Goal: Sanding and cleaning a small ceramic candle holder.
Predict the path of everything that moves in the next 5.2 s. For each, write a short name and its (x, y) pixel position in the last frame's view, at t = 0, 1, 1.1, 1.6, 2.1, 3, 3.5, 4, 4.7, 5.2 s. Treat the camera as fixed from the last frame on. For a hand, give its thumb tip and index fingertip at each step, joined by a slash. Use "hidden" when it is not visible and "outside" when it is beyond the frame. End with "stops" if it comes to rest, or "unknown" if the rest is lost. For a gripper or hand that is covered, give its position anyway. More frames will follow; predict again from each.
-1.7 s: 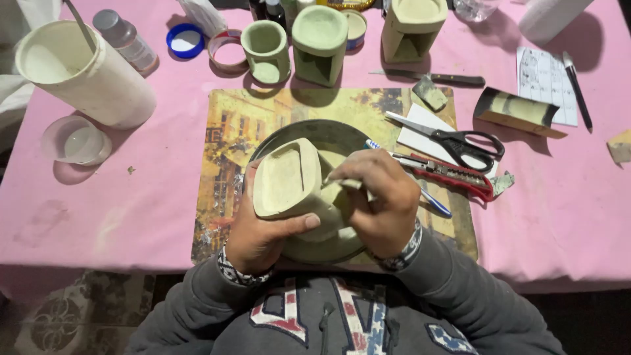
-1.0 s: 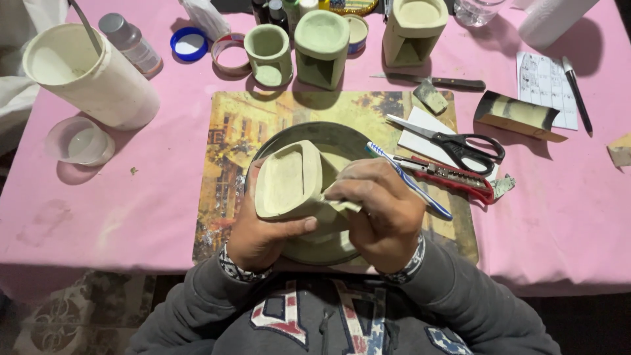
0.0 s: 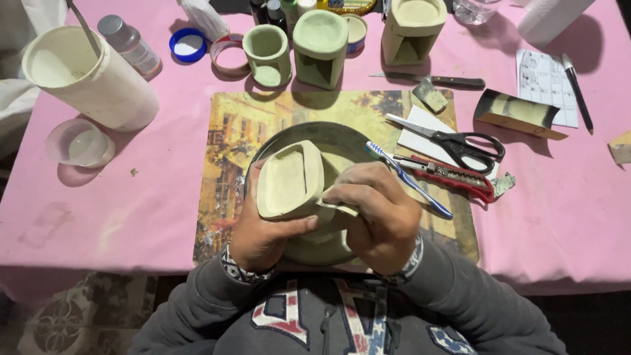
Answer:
square pale ceramic candle holder: (291, 183) (290, 183) (291, 182) (288, 183) (288, 183) (294, 165) (312, 193) (299, 187) (288, 176) (293, 195)
blue and white toothbrush: (410, 180) (410, 180) (410, 180) (410, 180) (410, 180) (410, 180) (410, 180) (410, 180) (422, 145) (367, 172)
small folded sandpaper piece: (339, 207) (336, 206) (341, 199) (345, 203) (337, 206) (433, 172) (386, 159) (433, 159) (424, 145) (424, 145)
left hand: (314, 225)/(286, 157) (314, 224)/(282, 156) (315, 225)/(285, 156) (312, 226)/(284, 158) (311, 226)/(284, 158) (314, 205)/(281, 125) (329, 184)/(325, 168) (288, 146)/(312, 156) (245, 141)/(281, 143) (275, 148)/(312, 158)
right hand: (344, 204)/(334, 192) (352, 202)/(331, 189) (357, 199)/(335, 187) (349, 198)/(338, 191) (342, 202)/(330, 192) (424, 178)/(424, 157) (384, 164)/(378, 152) (425, 160)/(434, 138) (425, 177)/(424, 156) (386, 194)/(371, 164)

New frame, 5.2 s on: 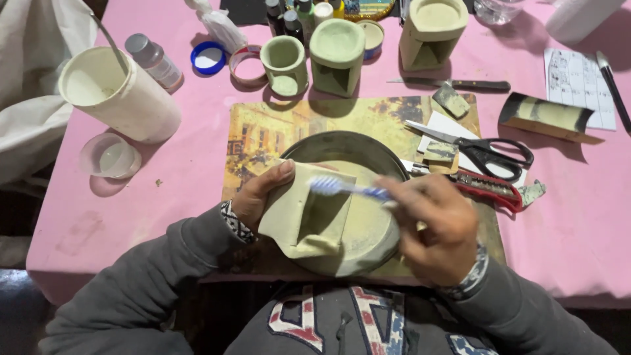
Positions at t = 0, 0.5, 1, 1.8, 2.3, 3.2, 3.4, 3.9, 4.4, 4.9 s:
square pale ceramic candle holder: (308, 209) (298, 208) (298, 198) (295, 168) (306, 159) (294, 191) (287, 188) (290, 183) (297, 178) (299, 177)
blue and white toothbrush: (363, 191) (393, 182) (356, 202) (352, 201) (344, 208) (360, 214) (362, 217) (358, 223) (344, 221) (382, 186)
left hand: (289, 163)/(326, 172) (262, 164)/(289, 167) (268, 155)/(297, 159) (295, 170)/(306, 123) (317, 183)/(315, 113) (270, 169)/(295, 150) (256, 162)/(287, 151) (254, 161)/(283, 150) (286, 150)/(301, 151) (277, 143)/(305, 144)
right hand: (399, 208)/(380, 178) (411, 198)/(406, 179) (400, 207)/(387, 190) (385, 220)/(371, 202) (377, 222)/(357, 204) (390, 241)/(380, 224) (394, 246)/(382, 231) (394, 250)/(382, 232) (392, 235)/(373, 220) (418, 211)/(408, 194)

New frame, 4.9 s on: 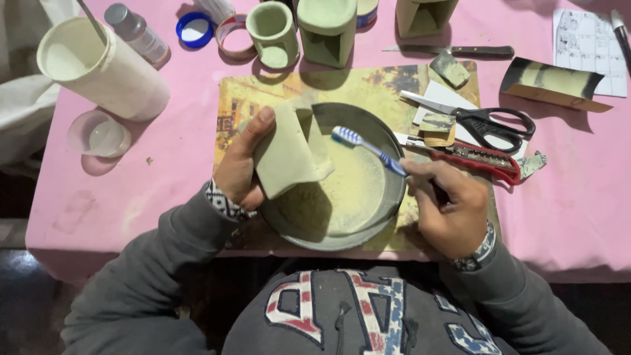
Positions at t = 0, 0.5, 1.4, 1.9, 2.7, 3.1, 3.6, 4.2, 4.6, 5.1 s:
square pale ceramic candle holder: (291, 150) (283, 150) (280, 126) (283, 143) (282, 140) (283, 150) (300, 140) (281, 140) (283, 133) (273, 135)
blue and white toothbrush: (377, 153) (372, 174) (412, 123) (370, 126) (390, 107) (352, 124) (367, 123) (395, 137) (348, 179) (391, 142)
left hand: (265, 113)/(297, 114) (220, 109)/(271, 97) (217, 103)/(272, 82) (220, 111)/(307, 86) (221, 120)/(287, 87) (196, 127)/(308, 88) (251, 115)/(266, 64) (297, 183)/(245, 103) (304, 175)/(246, 99) (302, 167)/(234, 99)
right hand: (419, 182)/(408, 164) (406, 197)/(395, 183) (429, 164)/(413, 177) (392, 153)/(387, 151) (373, 158)/(371, 161) (339, 173)/(339, 159) (344, 173)/(347, 157) (401, 171)/(386, 181) (396, 211)/(373, 181) (429, 170)/(416, 145)

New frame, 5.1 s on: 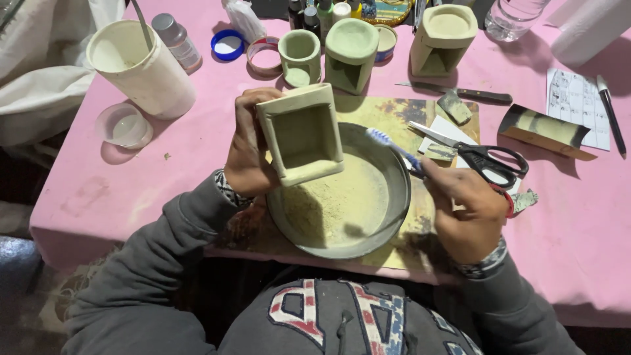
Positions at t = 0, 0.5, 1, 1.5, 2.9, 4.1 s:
square pale ceramic candle holder: (301, 134) (304, 182) (307, 182) (311, 170) (325, 163) (325, 168)
blue and white toothbrush: (404, 155) (391, 166) (424, 152) (439, 192) (461, 202) (461, 202)
small folded sandpaper piece: (440, 153) (440, 153) (440, 153) (440, 153) (461, 153) (462, 143)
left hand: (321, 167)/(274, 97) (299, 220)/(288, 134) (309, 216)/(289, 149) (308, 199)/(293, 137) (333, 198)/(301, 134) (330, 201)/(308, 134)
right hand: (435, 184)/(427, 159) (407, 194)/(405, 170) (437, 183)/(436, 161) (462, 208)/(459, 199) (467, 178)/(462, 158) (468, 165)/(470, 135)

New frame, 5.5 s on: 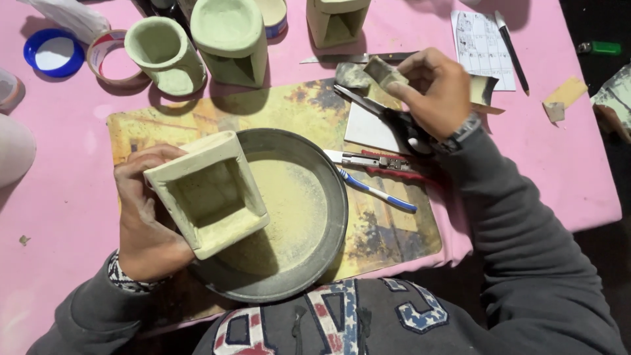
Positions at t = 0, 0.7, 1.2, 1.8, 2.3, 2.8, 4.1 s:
square pale ceramic candle holder: (207, 194) (203, 195) (205, 198) (205, 199) (192, 191) (135, 123) (106, 158)
curled black sandpaper sheet: (482, 93) (482, 93) (482, 93) (482, 93) (482, 93) (445, 122) (254, 257)
small folded sandpaper piece: (386, 76) (377, 86) (386, 88) (373, 110) (386, 92) stops
left hand: (232, 225)/(163, 161) (228, 229)/(156, 164) (229, 234)/(163, 166) (230, 232)/(163, 168) (215, 223)/(140, 162) (175, 147)/(78, 110) (264, 228)/(274, 202)
right hand: (391, 84)/(401, 73) (416, 80)/(417, 69) (393, 84)/(389, 77) (380, 110)/(368, 107) (465, 95)/(476, 57) (488, 122)/(485, 113) (346, 187)/(332, 189)

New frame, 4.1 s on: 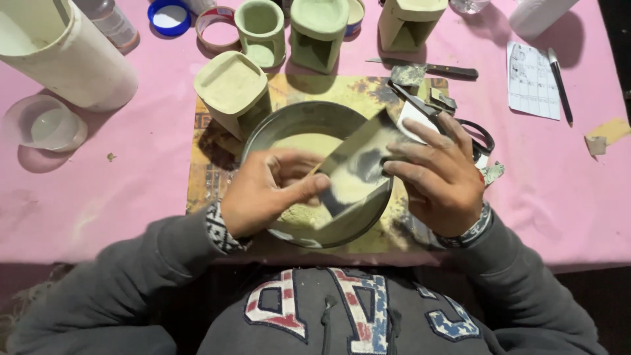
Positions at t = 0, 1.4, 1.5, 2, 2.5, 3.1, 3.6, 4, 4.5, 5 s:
black-handled scissors: (439, 118) (459, 123) (480, 127) (411, 194) (359, 218) (346, 199) (346, 199) (347, 198) (351, 196) (408, 172)
curled black sandpaper sheet: (357, 168) (331, 164) (317, 157) (310, 120) (311, 97) (329, 109) (337, 121) (352, 133) (364, 148) (317, 155)
narrow black sandpaper strip: hidden hidden hidden hidden hidden (287, 142) (297, 149) (312, 159) (323, 169) (272, 153)
left hand: (322, 184)/(330, 168) (286, 160)/(287, 144) (281, 156)/(280, 137) (304, 169)/(271, 107) (295, 161)/(253, 89) (314, 170)/(271, 96) (322, 178)/(283, 106) (331, 187)/(296, 118) (341, 199)/(310, 131) (289, 181)/(253, 119)
right hand: (400, 166)/(390, 162) (486, 153)/(487, 132) (501, 151)/(508, 139) (414, 231)/(418, 224) (373, 260)/(381, 243) (352, 244)/(365, 243) (353, 245)/(369, 249) (355, 243)/(373, 247) (353, 238)/(368, 244) (421, 211)/(422, 202)

